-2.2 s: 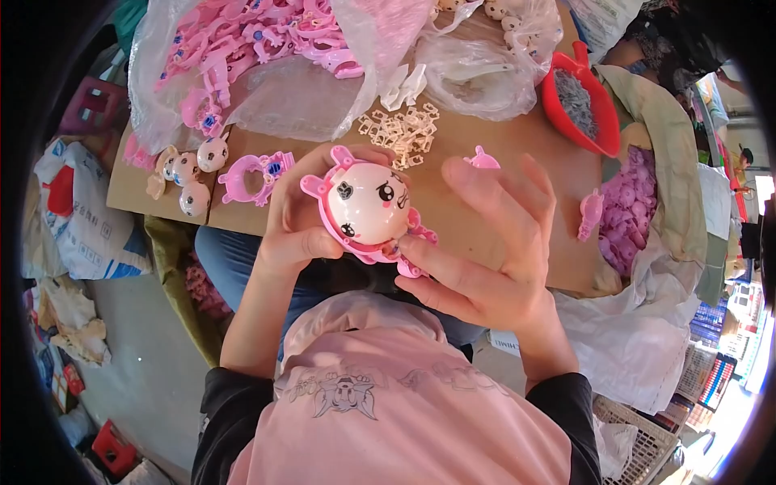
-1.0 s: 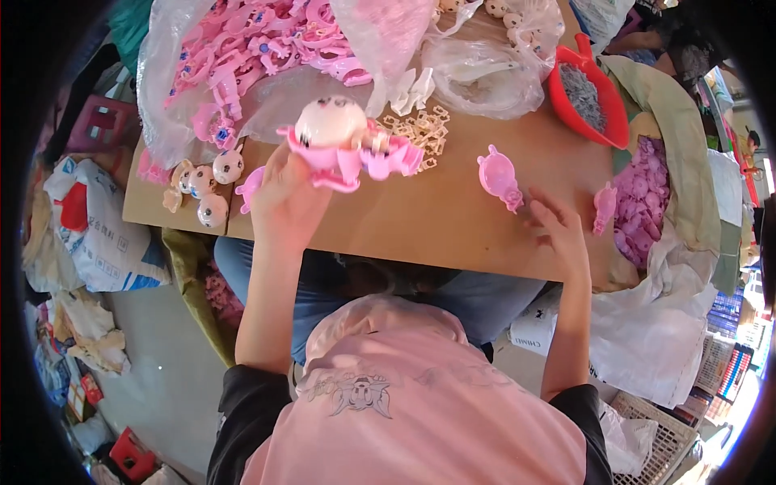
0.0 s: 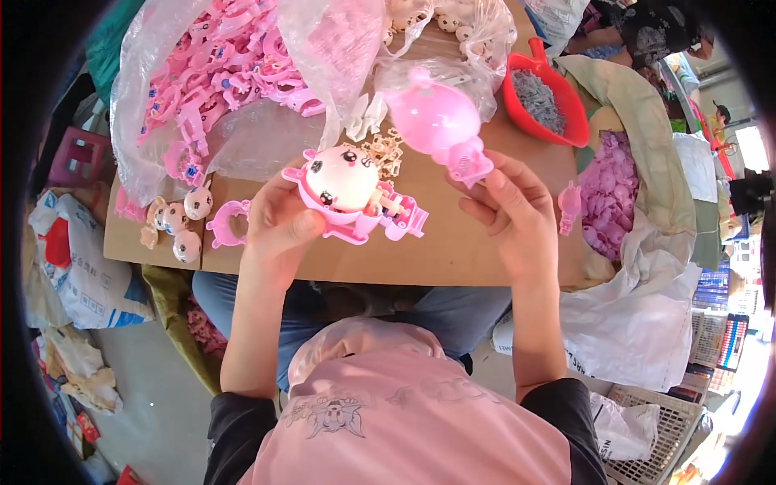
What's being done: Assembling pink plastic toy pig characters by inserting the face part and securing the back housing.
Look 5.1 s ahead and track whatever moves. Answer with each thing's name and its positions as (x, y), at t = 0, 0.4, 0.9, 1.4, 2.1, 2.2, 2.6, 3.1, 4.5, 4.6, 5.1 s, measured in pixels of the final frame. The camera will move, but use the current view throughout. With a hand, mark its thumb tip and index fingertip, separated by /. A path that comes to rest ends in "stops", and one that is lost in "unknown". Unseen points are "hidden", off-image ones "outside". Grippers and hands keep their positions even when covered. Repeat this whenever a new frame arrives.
pink toy front housing with cream face ball: (347, 192) (355, 176) (352, 172) (341, 185) (348, 189) (347, 187) (348, 182) stops
pink toy back housing: (439, 125) (345, 135) (345, 133) (313, 154) (290, 168) (283, 169) (267, 173) (285, 170) (296, 170) (290, 178) (282, 184)
left hand: (310, 223)/(324, 157) (331, 196)/(321, 138) (337, 188)/(319, 133) (333, 186)/(321, 131) (332, 184)/(338, 138) (333, 187)/(338, 138) (340, 188)/(341, 138) (340, 180)/(342, 135) (328, 175)/(339, 134) (327, 174)/(339, 134) (337, 171)/(346, 139)
right hand: (489, 175)/(476, 156) (435, 194)/(438, 160) (432, 196)/(433, 162) (425, 206)/(427, 157) (400, 218)/(407, 165) (401, 219)/(408, 165) (404, 217)/(408, 167) (399, 198)/(399, 159) (391, 222)/(410, 166) (390, 222)/(411, 167) (401, 204)/(407, 163)

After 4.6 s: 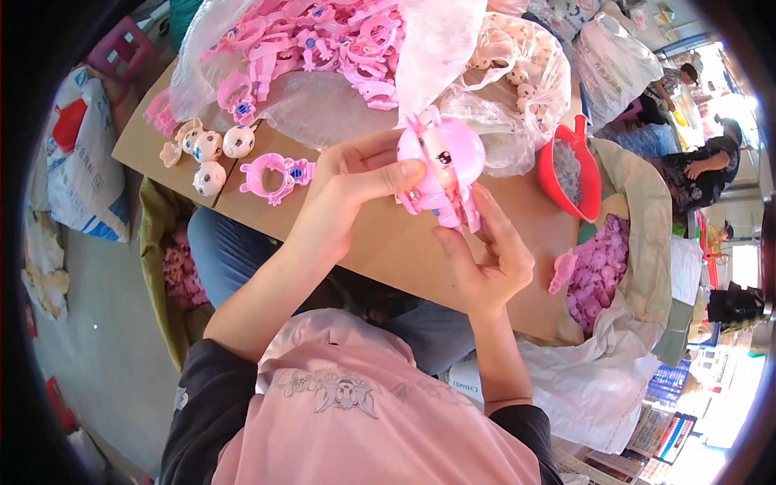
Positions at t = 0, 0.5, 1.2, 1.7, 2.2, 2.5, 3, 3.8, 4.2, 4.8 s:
pink toy front housing with cream face ball: (427, 177) (427, 180) (430, 222) (439, 227) (439, 231) (444, 230) (442, 202) (474, 219) (477, 228) (442, 243)
pink toy back housing: (463, 155) (458, 159) (447, 191) (454, 197) (453, 199) (461, 199) (458, 177) (490, 196) (491, 205) (454, 220)
left hand: (421, 165)/(429, 136) (428, 167)/(432, 143) (402, 175)/(466, 89) (401, 222)/(476, 163) (399, 207)/(477, 164) (393, 185)/(480, 161) (417, 202)/(459, 138) (467, 228)/(500, 161) (463, 231)/(500, 166) (417, 236)/(456, 189)
right hand: (437, 229)/(477, 189) (451, 217)/(480, 185) (462, 241)/(487, 210) (470, 240)/(491, 212) (472, 240)/(492, 212) (493, 253)/(495, 220) (491, 236)/(511, 188) (498, 256)/(527, 209) (501, 253)/(536, 217) (467, 277)/(498, 205)

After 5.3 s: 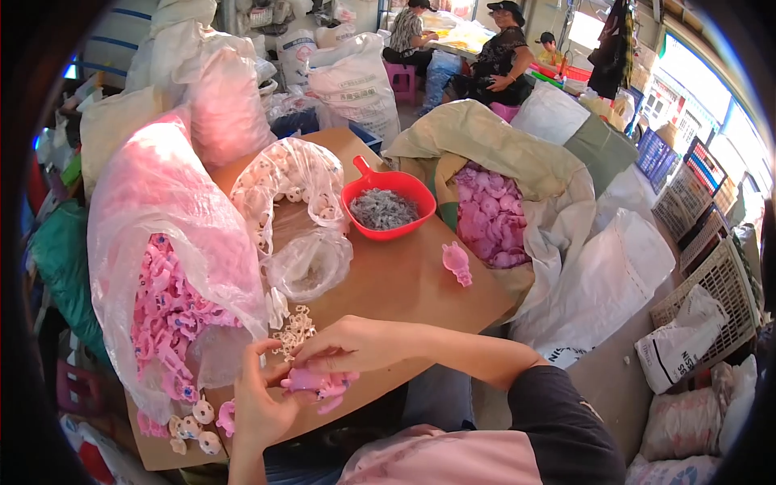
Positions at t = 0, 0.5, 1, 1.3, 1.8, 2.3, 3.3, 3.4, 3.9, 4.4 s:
pink toy front housing with cream face ball: (321, 388) (311, 390) (308, 361) (317, 371) (328, 358) (328, 381) (332, 370) (334, 372) (321, 375) (354, 366)
pink toy back housing: (310, 377) (304, 374) (303, 337) (309, 349) (313, 339) (321, 362) (322, 349) (323, 351) (311, 358) hidden
left hand: (311, 391)/(275, 346) (312, 390)/(274, 350) (303, 365)/(288, 327) (308, 373)/(290, 338) (316, 370)/(299, 327) (328, 391)/(298, 350) (312, 383)/(297, 358) (311, 386)/(298, 360) (298, 393)/(276, 363) (299, 366)/(322, 353)
right hand: (321, 382)/(292, 362) (329, 381)/(297, 367) (328, 358)/(306, 317) (335, 367)/(312, 326) (355, 356)/(328, 314) (341, 384)/(305, 346) (352, 370)/(312, 330) (352, 373)/(313, 336) (346, 373)/(317, 331) (340, 345)/(322, 333)

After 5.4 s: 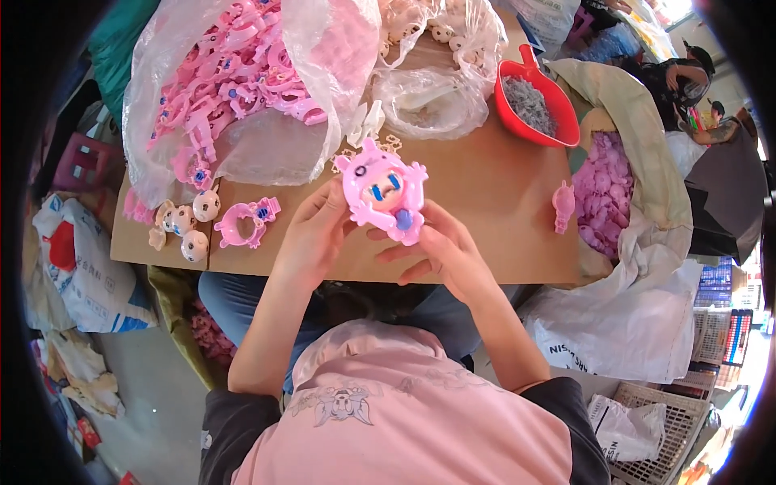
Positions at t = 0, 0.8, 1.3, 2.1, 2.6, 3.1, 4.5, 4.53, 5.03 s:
pink toy front housing with cream face ball: (382, 194) (360, 206) (327, 240) hidden hidden hidden hidden hidden hidden
pink toy front housing with empty face opening: (246, 222) (246, 222) (246, 222) (246, 222) (256, 218) (350, 236) (340, 235) (342, 236) (349, 238)
small cream plastic clip: hidden hidden hidden hidden hidden hidden (370, 255) (363, 258) (351, 259)
left hand: (328, 180)/(364, 177) (316, 208)/(336, 181) (283, 263)/(299, 215) (200, 337)/(199, 336) (207, 304)/(212, 305) (324, 275)/(321, 188) (285, 230)/(339, 202) (289, 229)/(340, 202) (310, 226)/(349, 209)
right hand: (426, 218)/(396, 205) (390, 233)/(374, 229) (357, 258)/(344, 259) (309, 244)/(297, 215) (294, 234)/(279, 192) (374, 287)/(389, 221) (385, 252)/(377, 239) (382, 254)/(373, 241) (381, 267)/(364, 259)

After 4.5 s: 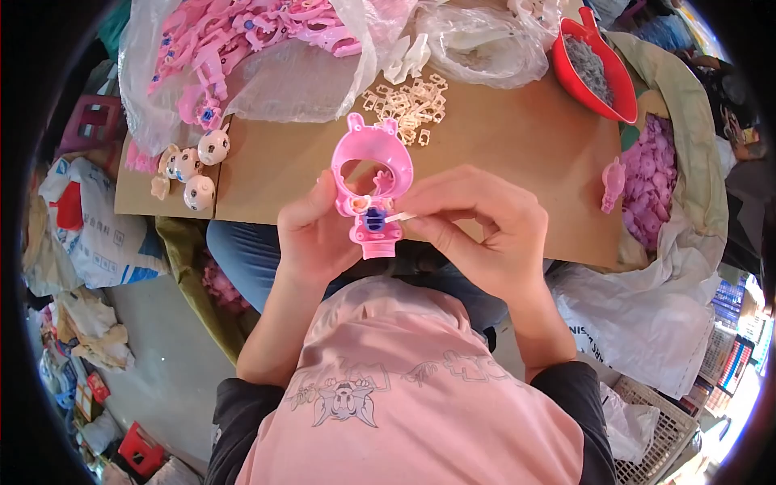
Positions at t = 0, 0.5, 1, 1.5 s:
pink toy front housing with empty face opening: (373, 187) (381, 188) (390, 181) (355, 177)
small cream plastic clip: (398, 217) (381, 215) (368, 214) (357, 213)
left hand: (304, 174)/(372, 143) (332, 171)/(381, 152) (341, 170)/(387, 148) (300, 174)/(353, 137)
right hand: (422, 213)/(414, 197) (418, 228)/(400, 218) (447, 223)/(409, 214) (617, 163)/(629, 149)

